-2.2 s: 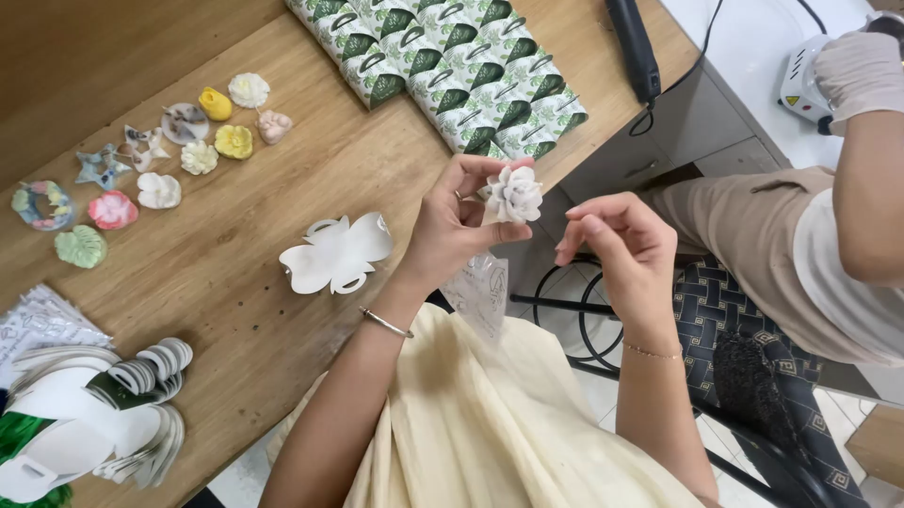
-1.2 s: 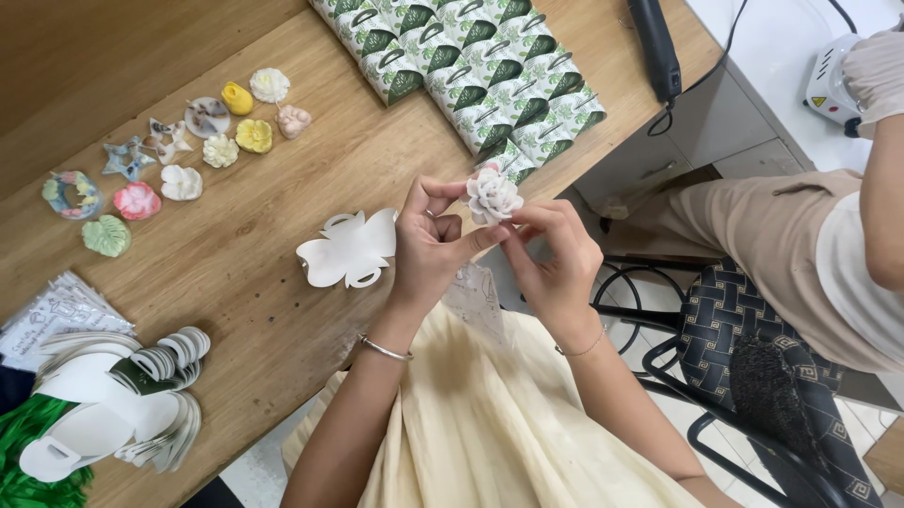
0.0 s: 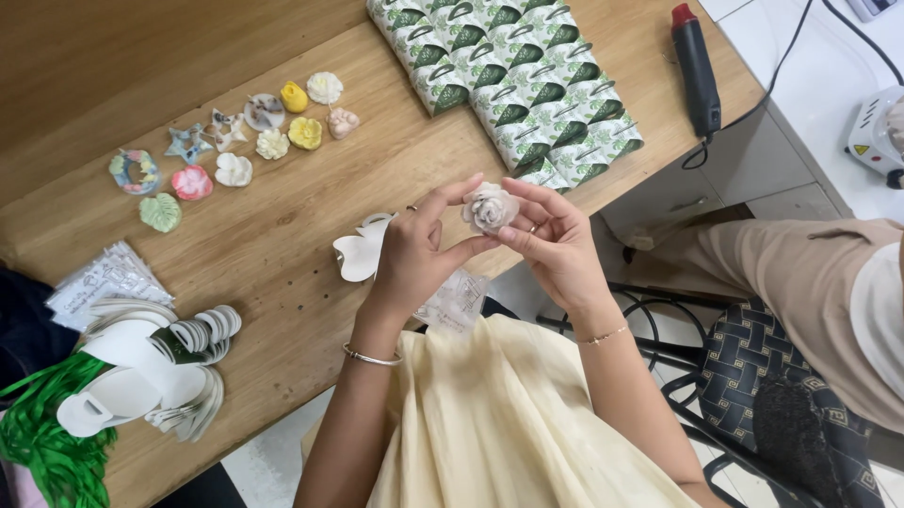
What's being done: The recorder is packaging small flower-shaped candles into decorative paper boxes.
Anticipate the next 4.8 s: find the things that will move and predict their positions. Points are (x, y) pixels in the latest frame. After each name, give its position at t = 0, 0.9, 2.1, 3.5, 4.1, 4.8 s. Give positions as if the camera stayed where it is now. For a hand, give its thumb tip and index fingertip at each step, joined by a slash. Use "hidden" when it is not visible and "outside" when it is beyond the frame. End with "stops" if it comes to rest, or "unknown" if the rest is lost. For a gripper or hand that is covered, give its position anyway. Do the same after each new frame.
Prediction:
pale gray rose candle: (490, 209) (460, 206) (459, 212) (230, 258) (186, 237) (177, 248)
small printed plastic bag: (455, 299) (446, 300) (442, 307) (272, 302) (232, 260) (321, 276)
left hand: (493, 242)/(474, 177) (464, 235)/(439, 189) (463, 243)/(437, 183) (221, 254)/(189, 258) (184, 230)/(144, 243) (262, 222)/(253, 228)
right hand: (507, 232)/(507, 181) (473, 235)/(473, 184) (493, 199)/(440, 229) (312, 278)/(301, 238) (341, 268)/(336, 241) (324, 231)/(324, 241)

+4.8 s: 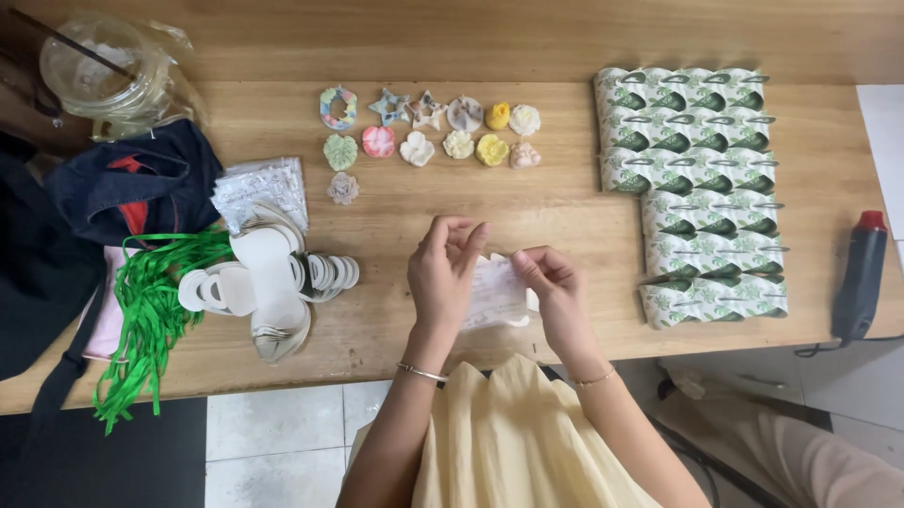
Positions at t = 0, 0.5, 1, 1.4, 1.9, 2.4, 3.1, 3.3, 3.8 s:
small printed plastic bag: (494, 294) (509, 297) (490, 318) (432, 291) (228, 158) (266, 178) (259, 208) (259, 208) hidden
leaf-print paper box with white inside: (517, 303) (517, 303) (517, 303) (517, 303) (517, 303) (517, 303) (517, 293) (503, 290) (177, 278)
left hand: (488, 228)/(469, 226) (524, 300)/(512, 254) (492, 306)/(444, 231) (399, 287)/(409, 283) (218, 181)/(202, 151) (242, 208)/(250, 191) (496, 289)/(498, 276) (473, 283)/(480, 266) (219, 303)/(161, 285)
right hand: (520, 257)/(511, 263) (535, 264)/(538, 240) (508, 311)/(511, 318) (514, 295)/(507, 278) (554, 280)/(547, 274) (549, 284)/(542, 277) (545, 314)/(541, 290) (539, 305)/(536, 276) (468, 290)/(465, 255)

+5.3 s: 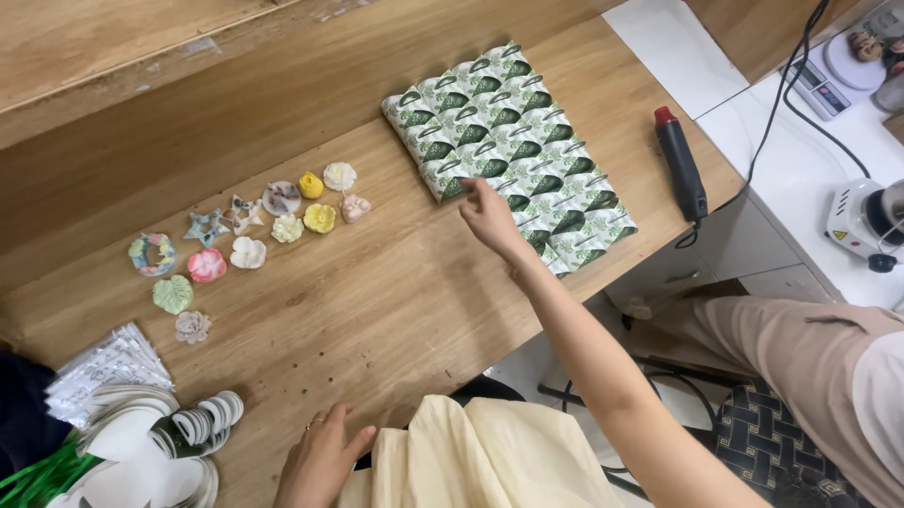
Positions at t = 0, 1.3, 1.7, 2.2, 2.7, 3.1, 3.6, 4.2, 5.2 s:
leaf-print paper box with white inside: (479, 195) (375, 360) (377, 364) (380, 363) (368, 374) (365, 370) (363, 384) (377, 381) (326, 462)
left hand: (370, 424)/(345, 407) (383, 355)/(380, 355) (381, 352)/(388, 347) (379, 350)/(373, 351) (377, 351)/(370, 357) (380, 350)/(364, 344) (378, 372)/(352, 363) (355, 384)/(350, 360) (381, 376)/(382, 364)
right hand: (463, 205)/(463, 181) (382, 355)/(384, 348) (382, 357)/(382, 332) (433, 326)/(425, 310) (396, 340)/(393, 333) (389, 339)/(397, 333) (395, 340)/(398, 339) (381, 371)/(399, 339) (391, 356)/(379, 342)

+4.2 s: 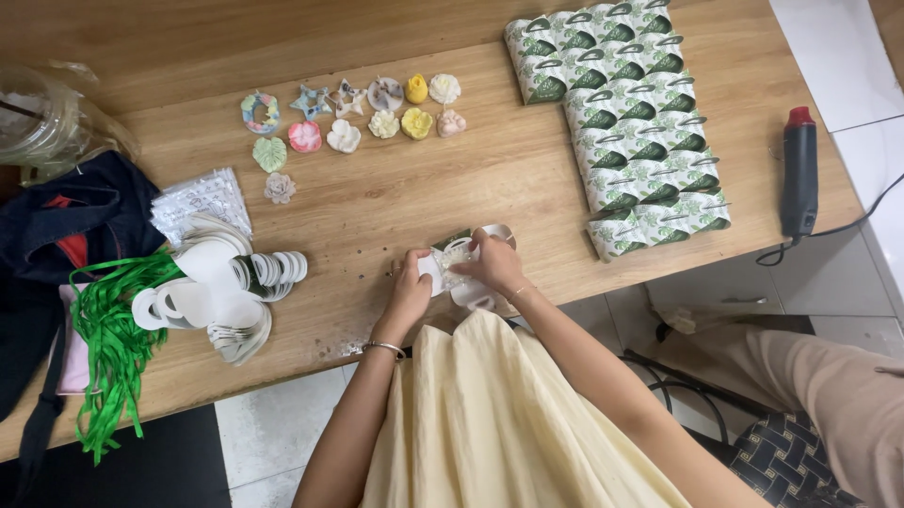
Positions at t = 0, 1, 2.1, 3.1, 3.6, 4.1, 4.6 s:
cream daisy candle: (456, 257) (493, 231) (494, 245) (452, 219) (464, 210) (482, 232) (502, 222)
small printed plastic bag: (459, 265) (497, 241) (510, 250) (469, 218) (476, 217) (469, 226) (417, 313)
leaf-print paper box with white inside: (463, 265) (484, 261) stops
left hand: (424, 276)/(425, 253) (481, 253)/(480, 245) (479, 249)/(482, 245) (441, 229)/(435, 221) (457, 224)/(446, 202) (451, 225)/(444, 221) (425, 247)/(415, 253)
right hand: (452, 270)/(476, 248) (493, 239)/(482, 226) (530, 237)/(515, 213) (540, 222)/(538, 225) (530, 230)/(504, 209) (508, 237)/(490, 214) (526, 235)/(512, 213)

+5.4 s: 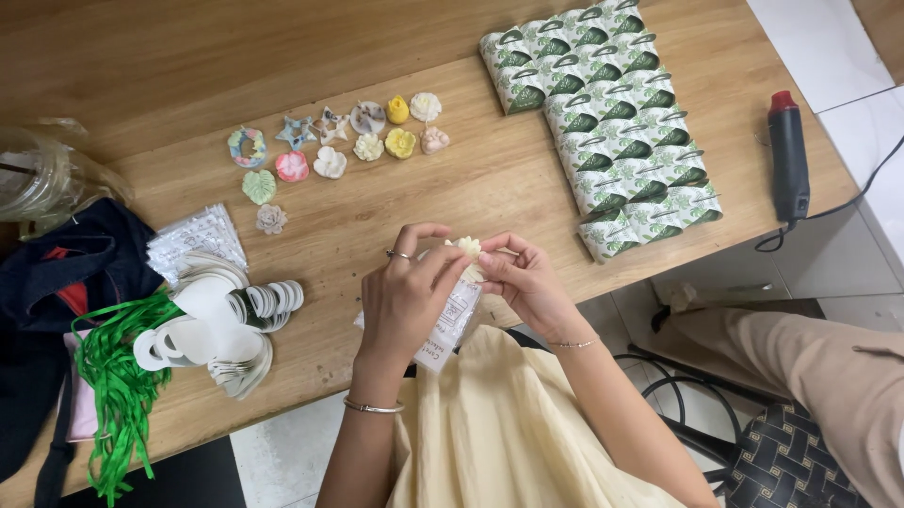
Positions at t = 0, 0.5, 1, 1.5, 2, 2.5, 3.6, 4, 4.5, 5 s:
cream daisy candle: (468, 255) (468, 257) (473, 238) (460, 244) (467, 240) (469, 243) (474, 249) (481, 245) (523, 241) (530, 239)
small printed plastic bag: (441, 325) (443, 343) (457, 331) (416, 326) (415, 325) (421, 333) (471, 342) (480, 336) (487, 354) (496, 360)
left hand: (466, 263)/(457, 257) (486, 292)/(446, 220) (459, 250)/(454, 240) (414, 237)/(484, 256) (427, 244)/(469, 236) (449, 256)/(477, 243) (497, 276)/(451, 208) (506, 280)/(450, 214) (526, 298)/(490, 223) (534, 301)/(496, 226)
right hand: (491, 257)/(484, 248) (498, 247)/(483, 234) (506, 242)/(483, 227) (514, 235)/(487, 228) (523, 231)/(505, 203) (484, 261)/(479, 235) (522, 229)/(474, 219) (512, 242)/(490, 207) (548, 218)/(513, 193) (577, 209)/(530, 188)

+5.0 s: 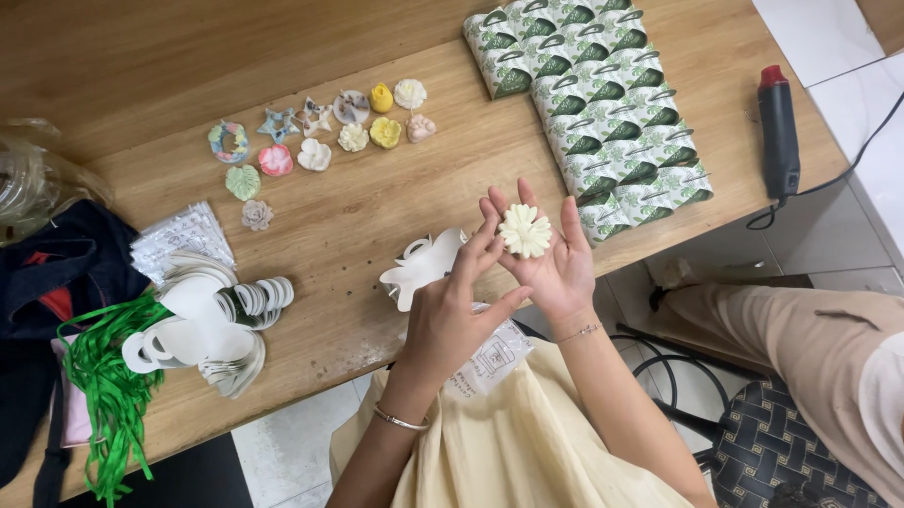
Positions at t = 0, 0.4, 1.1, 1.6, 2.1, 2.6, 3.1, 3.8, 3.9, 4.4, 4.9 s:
cream daisy candle: (524, 230) (515, 248) (429, 233) (306, 218) (301, 193) stops
small printed plastic bag: (490, 356) (453, 343) (414, 328) (333, 265) (333, 232) (372, 243) (432, 251) (419, 308) (412, 317) (387, 311) (107, 210)
left hand: (527, 294)/(487, 219) (503, 283)/(465, 204) (445, 264)/(408, 209) (323, 220)/(288, 212) (317, 193)/(280, 187) (338, 187)/(310, 187) (395, 230)/(369, 218) (384, 298)/(391, 282) (378, 312)/(388, 294) (355, 303)/(344, 250) (90, 228)/(71, 228)
right hand: (572, 199)/(523, 179) (571, 198)/(491, 187) (541, 201)/(475, 202) (490, 232)/(458, 230) (483, 232)/(459, 235) (454, 235)/(444, 222) (457, 250)/(451, 238) (431, 267)/(432, 244) (426, 275)/(427, 250) (402, 274)/(392, 242) (441, 226)/(434, 218)

